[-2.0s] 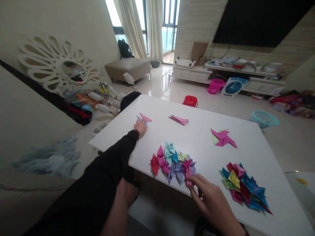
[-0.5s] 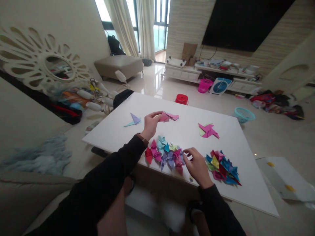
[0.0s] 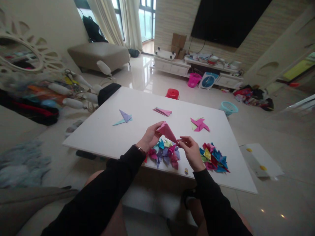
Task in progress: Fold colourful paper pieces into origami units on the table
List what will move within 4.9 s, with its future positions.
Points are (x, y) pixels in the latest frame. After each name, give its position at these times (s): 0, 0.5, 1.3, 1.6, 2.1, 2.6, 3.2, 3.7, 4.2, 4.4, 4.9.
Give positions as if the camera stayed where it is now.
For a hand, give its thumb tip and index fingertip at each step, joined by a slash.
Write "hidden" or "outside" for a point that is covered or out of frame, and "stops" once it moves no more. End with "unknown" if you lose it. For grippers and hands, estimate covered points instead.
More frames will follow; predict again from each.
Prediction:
pink paper plane: (167, 132) (169, 136) (183, 135) (184, 135) (184, 135) (183, 133) (167, 110) (166, 112) stops
left hand: (163, 123)/(164, 121) (166, 128)/(168, 129) (171, 136)/(170, 135) (170, 134)/(169, 133) (170, 134)/(165, 130) (167, 130)/(163, 126) (155, 131)/(157, 129) (152, 129)/(155, 127) (149, 121)/(151, 119) (147, 119)/(149, 117) (147, 119)/(149, 117)
right hand: (179, 141)/(180, 137) (170, 142)/(170, 140) (187, 136)/(190, 137) (188, 136)/(190, 137) (189, 136)/(192, 137) (189, 138)/(195, 139) (170, 111)/(172, 111) (166, 113)/(166, 112) (125, 120)/(128, 118) (124, 120)/(125, 118) (130, 119)/(130, 119)

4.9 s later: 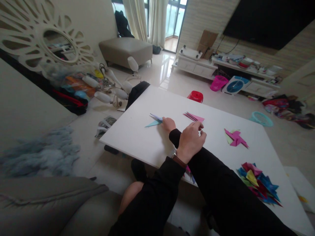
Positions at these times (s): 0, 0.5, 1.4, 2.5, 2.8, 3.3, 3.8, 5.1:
purple paper plane: (157, 119) (200, 136) (232, 152) (240, 170) (239, 170) (238, 168) (238, 169) (240, 172)
left hand: (202, 132)/(204, 130) (199, 130)/(199, 125) (232, 147)/(226, 149) (251, 162)/(241, 161) (252, 161)/(240, 160) (253, 162)/(241, 159) (253, 163)/(241, 159) (253, 166)/(240, 159)

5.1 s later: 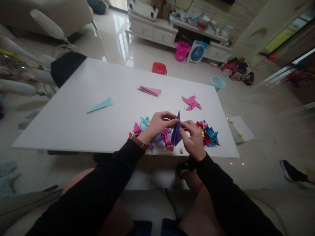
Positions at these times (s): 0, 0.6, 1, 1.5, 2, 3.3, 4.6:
right hand: (179, 127)/(173, 125) (180, 126)/(177, 125) (180, 126)/(178, 124) (181, 126)/(178, 123) (180, 127)/(179, 125) (179, 127)/(181, 123) (180, 125)/(178, 128)

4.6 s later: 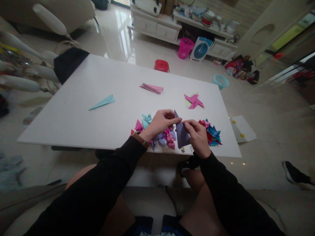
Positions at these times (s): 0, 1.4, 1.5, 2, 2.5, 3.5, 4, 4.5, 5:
purple paper plane: (181, 131) (158, 83) (157, 82) (155, 88) stops
light blue paper plane: (105, 102) (105, 102) (105, 102) (105, 102) (105, 102) (155, 103) (172, 120) (177, 119) (175, 121)
left hand: (186, 120)/(176, 121) (156, 109)/(157, 106) (155, 107)/(156, 104) (154, 108)/(156, 104) (151, 105)/(153, 101) (139, 98)/(138, 95) (174, 113)/(168, 111) (179, 114)/(175, 111) (178, 116)/(174, 113)
right hand: (183, 123)/(180, 126) (163, 84)/(162, 85) (161, 83)/(161, 85) (157, 92)/(156, 88) (142, 93)/(140, 91) (152, 103)/(154, 107) (169, 120)/(169, 122) (176, 119)/(178, 120) (177, 121)/(177, 121)

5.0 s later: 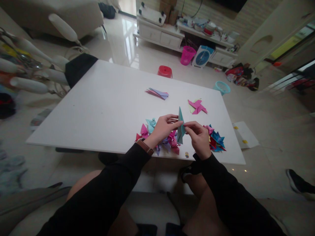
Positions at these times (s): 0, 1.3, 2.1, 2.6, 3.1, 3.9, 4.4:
purple paper plane: (160, 94) (160, 94) (160, 94) (160, 94) (160, 94) (153, 91) (94, 86)
light blue paper plane: (181, 127) (179, 127) (178, 127) (179, 125) (172, 109) (153, 90) (104, 97)
stack of coloured paper planes: (157, 94) (157, 94) (157, 94) (157, 94) (157, 94) (154, 93) (101, 90)
left hand: (186, 123)/(181, 119) (178, 124)/(179, 120) (178, 124)/(179, 124) (178, 123)/(177, 124) (170, 119)/(169, 119) (158, 112)/(158, 109) (131, 93)/(128, 89)
right hand: (184, 127)/(184, 127) (184, 126)/(184, 128) (182, 128)/(182, 128) (178, 131)/(178, 129) (176, 112)/(174, 113) (155, 96)/(156, 92) (94, 88)/(100, 86)

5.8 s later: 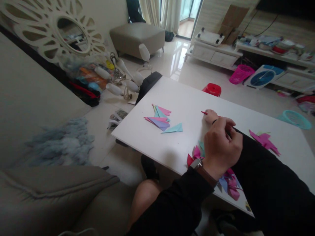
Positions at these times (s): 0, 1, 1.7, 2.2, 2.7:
purple paper plane: (158, 122) (153, 121) (172, 110) stops
red paper plane: (205, 113) (169, 107) stops
pile of pastel origami pieces: (217, 170) (217, 170) (217, 170) (217, 170) (211, 163)
left hand: (232, 131)/(235, 126) (233, 131)/(236, 124) (236, 133)/(239, 126) (211, 149)/(208, 135) (208, 171)/(204, 152)
right hand: (208, 114)/(206, 114) (156, 129)/(155, 124) (174, 116)/(174, 110) (245, 159)/(242, 155) (230, 164)/(227, 160)

